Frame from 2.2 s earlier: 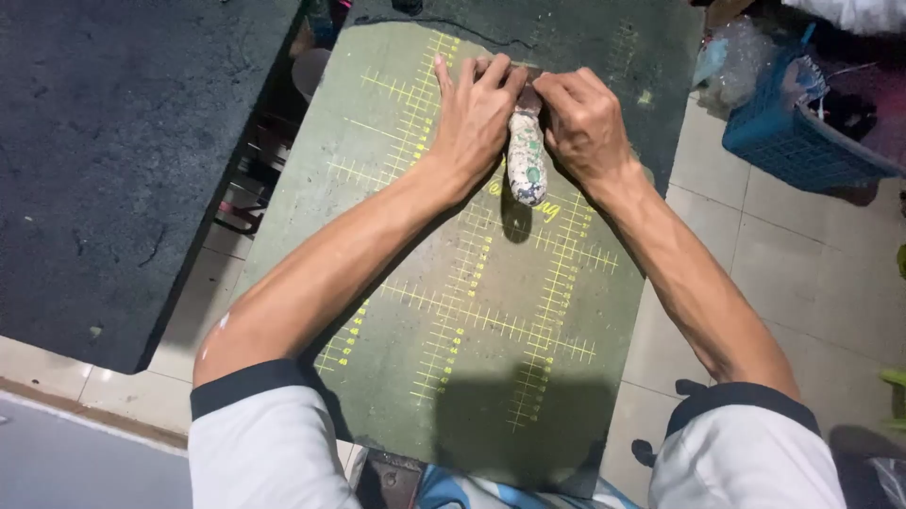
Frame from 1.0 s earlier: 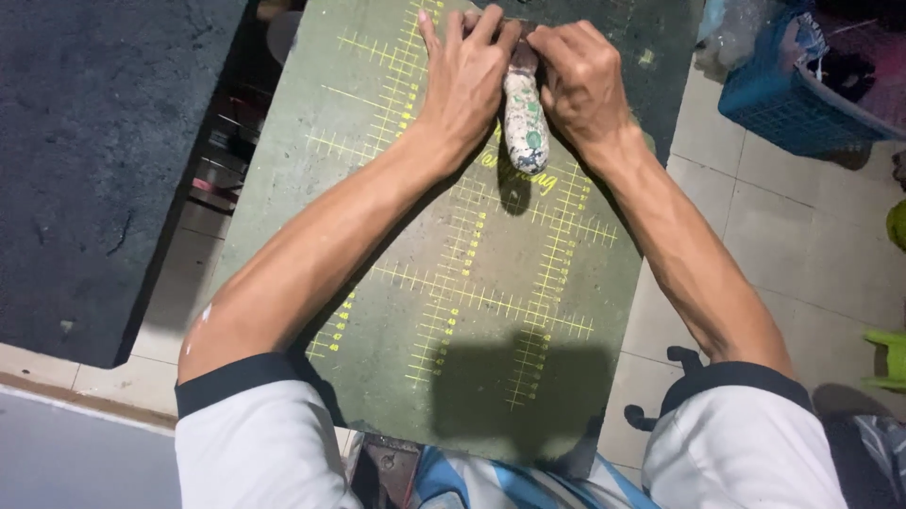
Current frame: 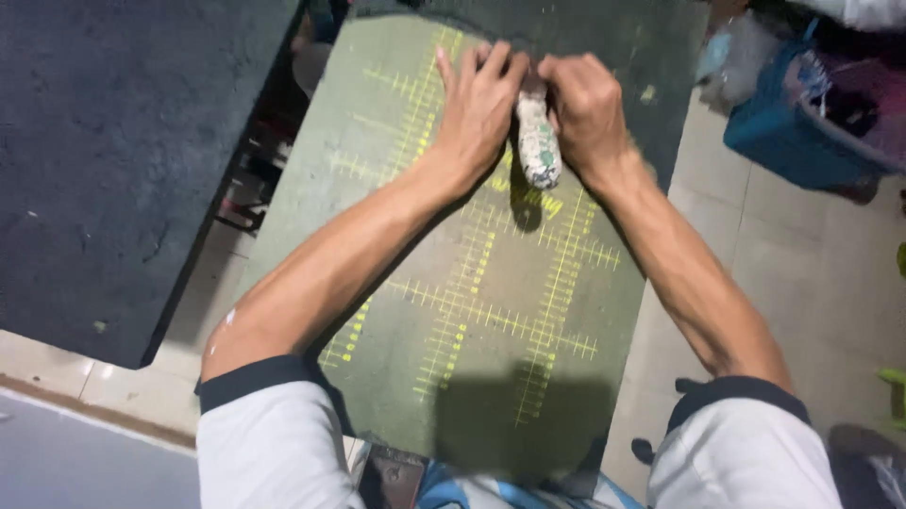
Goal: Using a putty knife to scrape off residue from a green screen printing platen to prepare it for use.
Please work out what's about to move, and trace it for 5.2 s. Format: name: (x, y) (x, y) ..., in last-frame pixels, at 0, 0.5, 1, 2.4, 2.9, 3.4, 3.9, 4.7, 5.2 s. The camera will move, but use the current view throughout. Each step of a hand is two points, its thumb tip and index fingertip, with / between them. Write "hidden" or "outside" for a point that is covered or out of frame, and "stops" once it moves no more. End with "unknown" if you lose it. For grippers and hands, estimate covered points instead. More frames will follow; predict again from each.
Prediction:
putty knife with paint-speckled white handle: (534, 120) (543, 150) (629, 132) (528, 128) (528, 125) (527, 117) (534, 123) (529, 119) (519, 121)
left hand: (513, 84)/(523, 68) (508, 119)/(529, 90) (504, 73)/(511, 37) (500, 86)/(482, 31) (512, 94)/(475, 32) (515, 92)/(476, 32) (515, 97)/(476, 32) (511, 110)/(477, 41) (498, 109)/(478, 40)
right hand: (546, 74)/(542, 76) (537, 107)/(546, 87) (604, 69)/(604, 47) (525, 79)/(518, 63) (511, 90)/(515, 65) (514, 85)/(519, 56) (516, 82)/(520, 64) (519, 82)/(518, 72) (511, 87)/(509, 71)

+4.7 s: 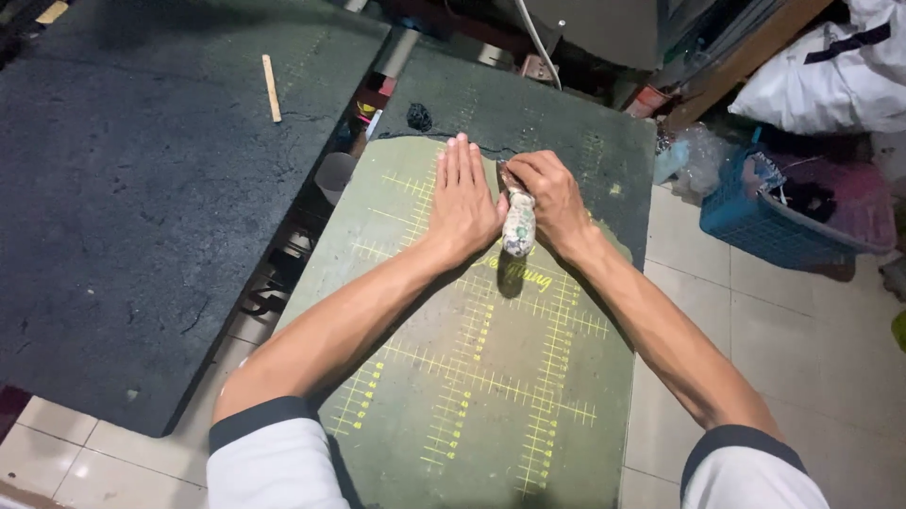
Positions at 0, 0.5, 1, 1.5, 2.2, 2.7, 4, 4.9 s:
putty knife with paint-speckled white handle: (518, 206) (510, 209) (507, 207) (515, 209) (508, 205) (505, 203) (631, 193) (519, 211)
left hand: (503, 200)/(473, 149) (492, 199)/(474, 148) (491, 200)/(473, 149) (502, 202)/(471, 149) (496, 197)/(474, 148) (499, 195)/(473, 149) (517, 186)/(502, 154) (507, 244)/(482, 177)
right hand: (508, 179)/(507, 171) (502, 182)/(499, 170) (499, 181)/(499, 168) (503, 184)/(505, 172) (503, 182)/(504, 171) (502, 176)/(503, 167) (592, 133)/(599, 134) (506, 178)/(506, 169)

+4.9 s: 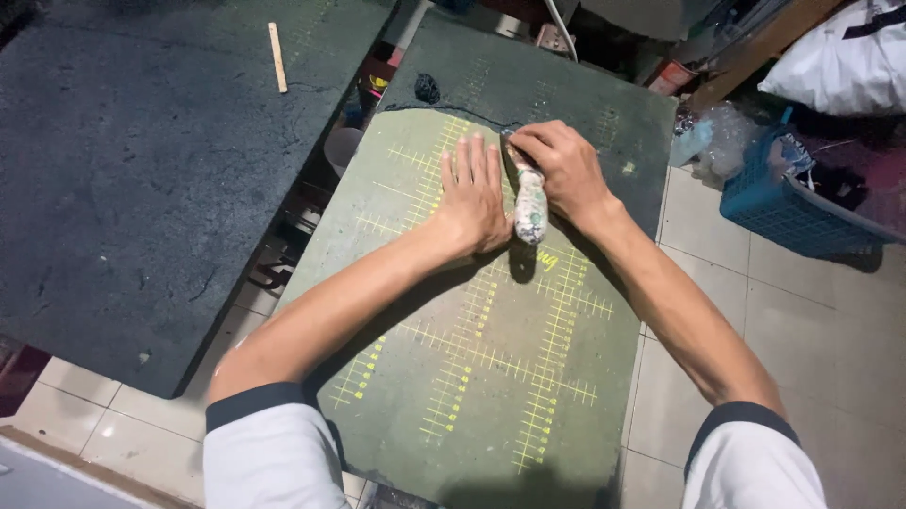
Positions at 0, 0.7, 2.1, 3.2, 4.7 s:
putty knife with paint-speckled white handle: (528, 187) (516, 190) (516, 184) (523, 184) (518, 143)
left hand: (514, 221)/(491, 151) (483, 212)/(487, 146) (518, 223)/(487, 151) (505, 203)/(488, 146) (532, 206)/(487, 144)
right hand: (515, 152)/(515, 142) (506, 155)/(503, 147) (502, 148)/(503, 141) (505, 153)/(506, 138) (501, 136)/(499, 128)

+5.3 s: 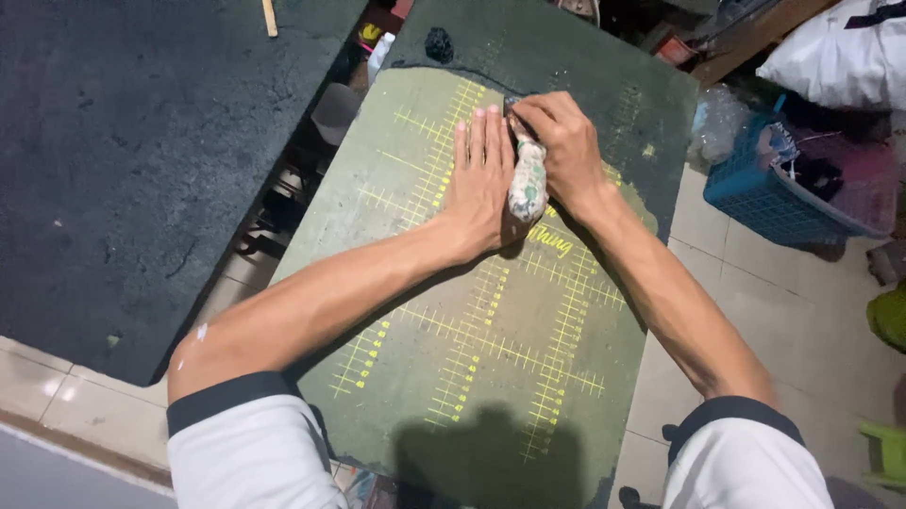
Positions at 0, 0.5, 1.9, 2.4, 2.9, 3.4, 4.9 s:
putty knife with paint-speckled white handle: (528, 160) (525, 156) (525, 152) (528, 149) (521, 141) (523, 147) (647, 133)
left hand: (533, 198)/(507, 120) (544, 191)/(504, 116) (542, 198)/(502, 124) (540, 202)/(504, 127) (543, 202)/(505, 128) (544, 202)/(504, 125) (501, 140)/(498, 117)
right hand: (514, 122)/(515, 107) (508, 124)/(517, 105) (516, 122)/(518, 112) (519, 122)/(524, 112) (523, 121)/(521, 103) (520, 119)/(523, 110) (590, 86)/(597, 72)

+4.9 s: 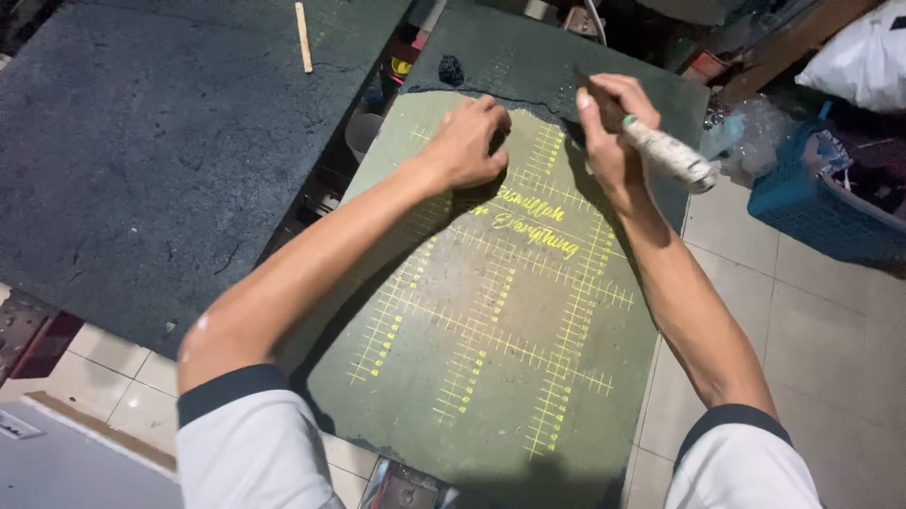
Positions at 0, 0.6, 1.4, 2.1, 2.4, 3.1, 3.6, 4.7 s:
putty knife with paint-speckled white handle: (640, 134) (534, 164) (527, 160) (529, 159) stops
left hand: (506, 150)/(503, 130) (518, 192)/(490, 128) (518, 193)/(497, 126) (520, 197)/(495, 126) (521, 198)/(495, 126) (523, 198)/(496, 127) (522, 198)/(497, 127) (511, 203)/(495, 134)
right hand: (582, 95)/(588, 81) (516, 139)/(515, 124) (506, 132)/(510, 111) (513, 134)/(511, 114) (511, 134)/(514, 114) (513, 131)/(514, 112) (514, 132)/(518, 113) (519, 131)/(519, 122)

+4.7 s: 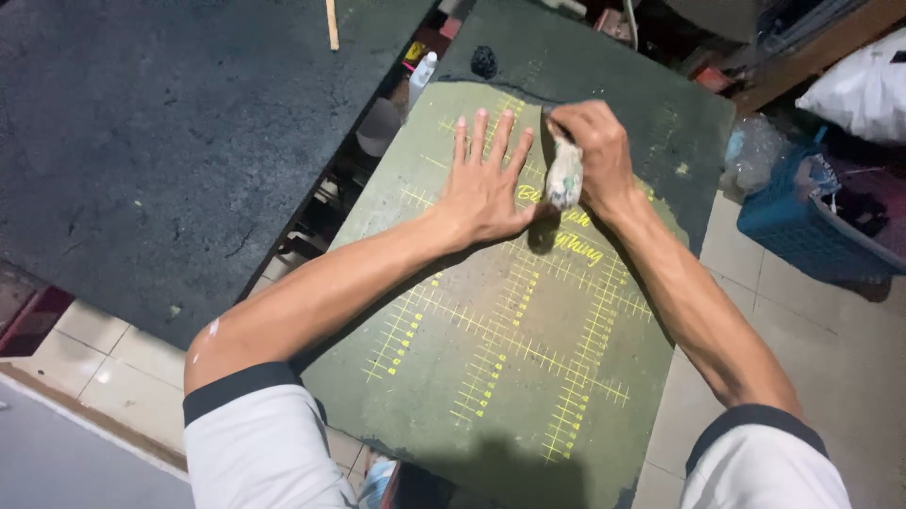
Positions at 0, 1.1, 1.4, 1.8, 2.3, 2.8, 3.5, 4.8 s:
putty knife with paint-speckled white handle: (565, 158) (563, 161) (562, 163) (564, 154) (564, 158) (573, 145) (597, 133) (570, 157)
left hand: (540, 206)/(528, 134) (543, 206)/(528, 133) (543, 205)/(529, 134) (547, 204)/(528, 134) (547, 204)/(529, 133) (548, 208)/(529, 134) (554, 193)/(529, 127) (552, 202)/(530, 127)
right hand: (552, 132)/(552, 123) (551, 131)/(554, 122) (553, 129)/(556, 122) (554, 129)/(556, 120) (549, 132)/(554, 120) (554, 119)/(554, 115) (570, 98)/(565, 90) (551, 127)/(549, 109)

